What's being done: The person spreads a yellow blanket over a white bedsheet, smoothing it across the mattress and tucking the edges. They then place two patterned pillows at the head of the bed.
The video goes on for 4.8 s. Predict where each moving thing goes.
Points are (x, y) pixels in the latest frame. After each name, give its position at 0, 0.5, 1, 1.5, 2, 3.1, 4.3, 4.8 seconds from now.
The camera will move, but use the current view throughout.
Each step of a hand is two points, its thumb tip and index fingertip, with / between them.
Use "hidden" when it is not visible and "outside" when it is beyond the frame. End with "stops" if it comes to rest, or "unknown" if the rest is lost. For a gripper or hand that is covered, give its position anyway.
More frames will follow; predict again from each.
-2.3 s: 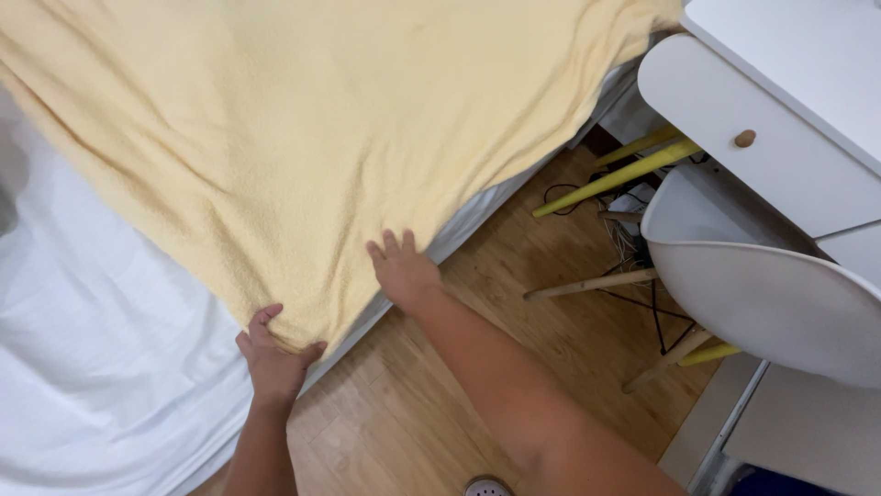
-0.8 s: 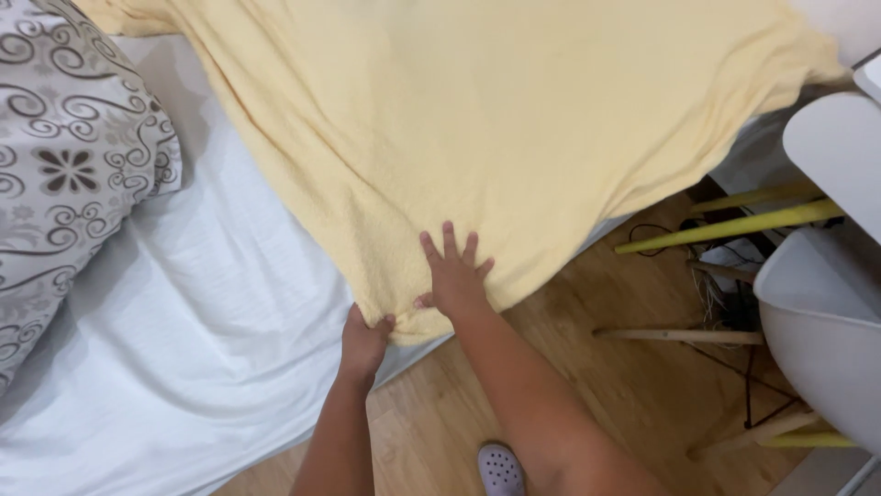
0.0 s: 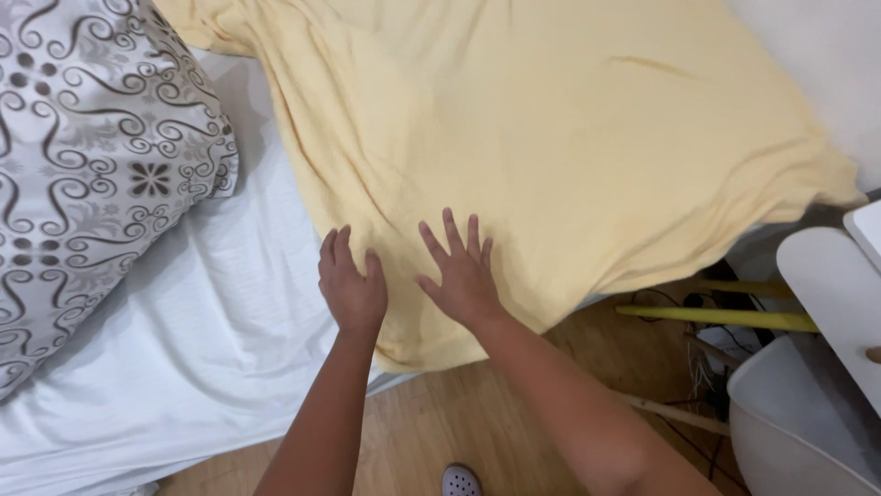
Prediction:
yellow blanket: (482, 124) (482, 124) (482, 124) (488, 112) (483, 111) (471, 100) (471, 90) (471, 90)
left hand: (368, 251)/(343, 229) (361, 181)/(333, 137) (368, 172)/(331, 134) (327, 161)/(293, 174) (365, 150)/(373, 152) (299, 156)/(295, 165) (270, 179)/(237, 141) (287, 166)/(255, 111)
right hand: (417, 281)/(423, 225) (387, 185)/(393, 128) (394, 146)/(398, 93) (395, 137)/(389, 90) (391, 133)/(393, 97) (395, 164)/(418, 114) (333, 179)/(344, 128) (297, 165)/(281, 89)

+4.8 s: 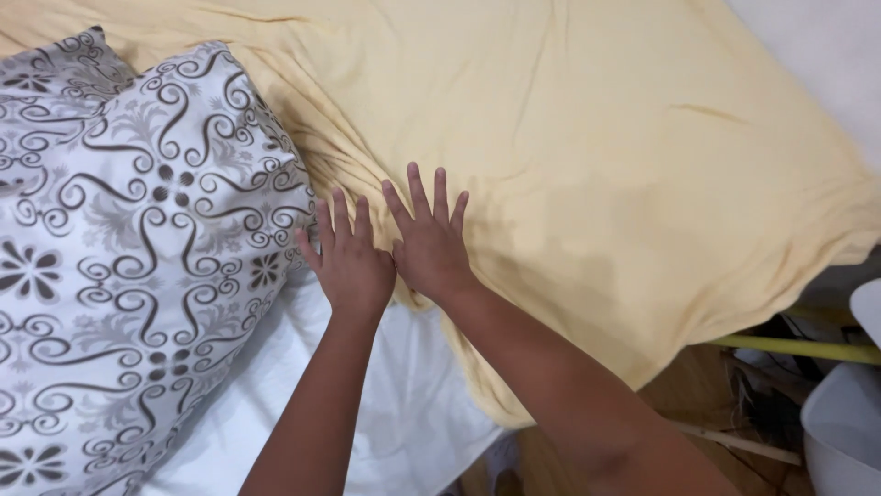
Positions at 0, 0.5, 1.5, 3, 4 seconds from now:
white and gray patterned pillow: (124, 276) (124, 276) (124, 276) (128, 279) (399, 203)
left hand: (388, 250)/(360, 201) (353, 274)/(316, 197) (79, 308)/outside outside (348, 196)/(362, 173)
right hand: (397, 248)/(387, 181) (370, 286)/(356, 203) (96, 306)/(6, 214) (39, 251)/outside (480, 274)/(510, 91)

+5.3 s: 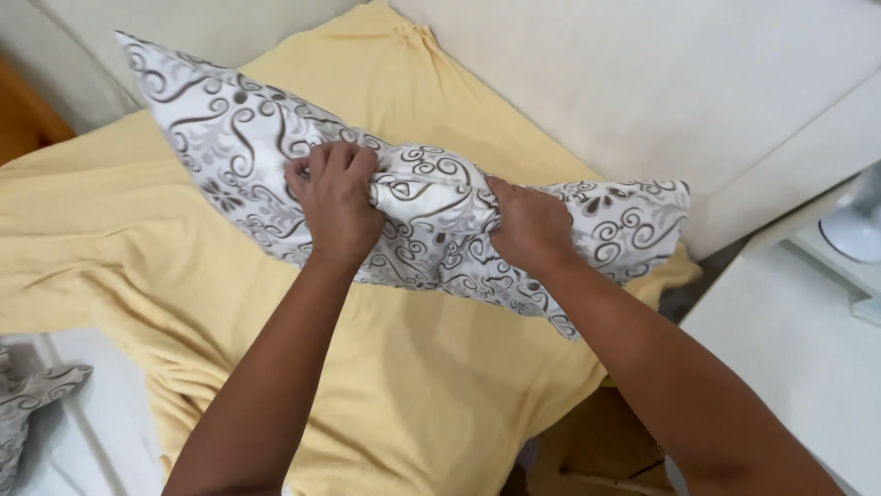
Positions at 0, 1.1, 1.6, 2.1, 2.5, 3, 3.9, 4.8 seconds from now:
white and gray patterned pillow: (420, 220) (588, 122) (587, 134) (580, 157) (584, 138) (551, 182) (582, 170) (582, 170)
left hand: (362, 191)/(376, 170) (552, 105)/(562, 94) (560, 125)/(556, 106) (553, 136)/(506, 128) (566, 127)/(555, 103) (520, 200)/(494, 166) (538, 156)/(519, 128) (502, 277)/(472, 235)
right hand: (504, 224)/(490, 178) (619, 145)/(625, 109) (584, 165)/(596, 142) (572, 190)/(590, 141) (569, 182)/(607, 122) (573, 189)/(580, 142) (561, 176)/(587, 129) (522, 315)/(538, 238)

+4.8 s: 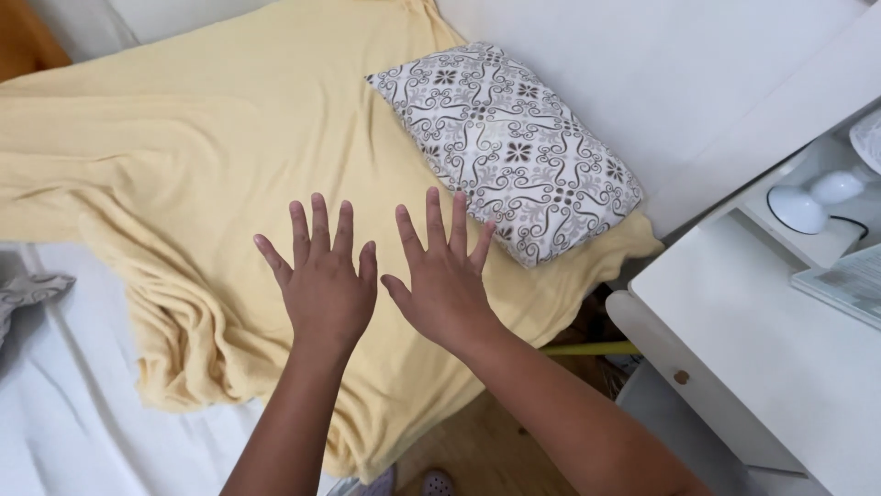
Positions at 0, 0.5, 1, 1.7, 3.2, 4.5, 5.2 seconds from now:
patterned pillow with navy corner: (19, 296) (19, 296) (19, 296) (19, 296) outside outside outside
left hand: (369, 246)/(343, 206) (221, 299)/(179, 246) outside outside outside outside outside
right hand: (387, 283)/(404, 209) (268, 335)/(283, 249) (74, 415)/(73, 315) outside outside outside outside

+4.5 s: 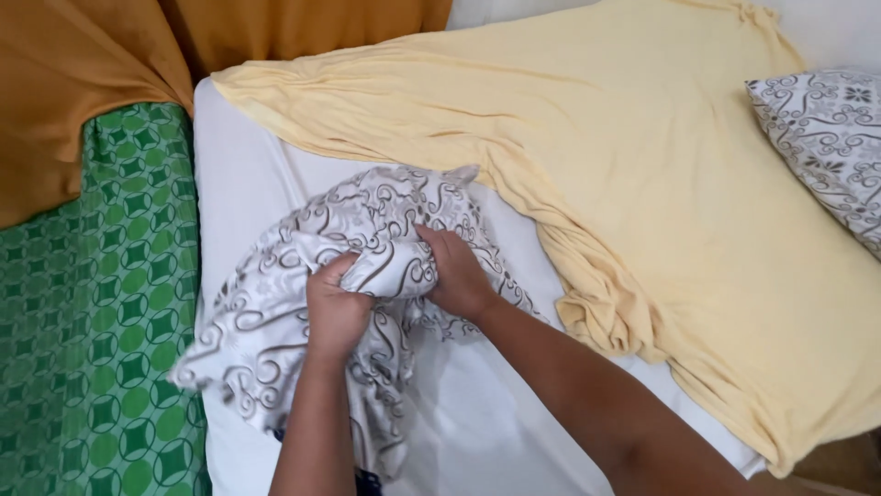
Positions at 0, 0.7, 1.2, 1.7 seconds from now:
patterned pillow with navy corner: (365, 289) (502, 247) (605, 236) (726, 227)
left hand: (370, 295)/(374, 262) (516, 296)/(458, 207) (590, 258)/(558, 198) (758, 240)/(737, 163)
right hand: (421, 278)/(417, 226) (557, 227)/(564, 203) (741, 250)/(753, 219) outside

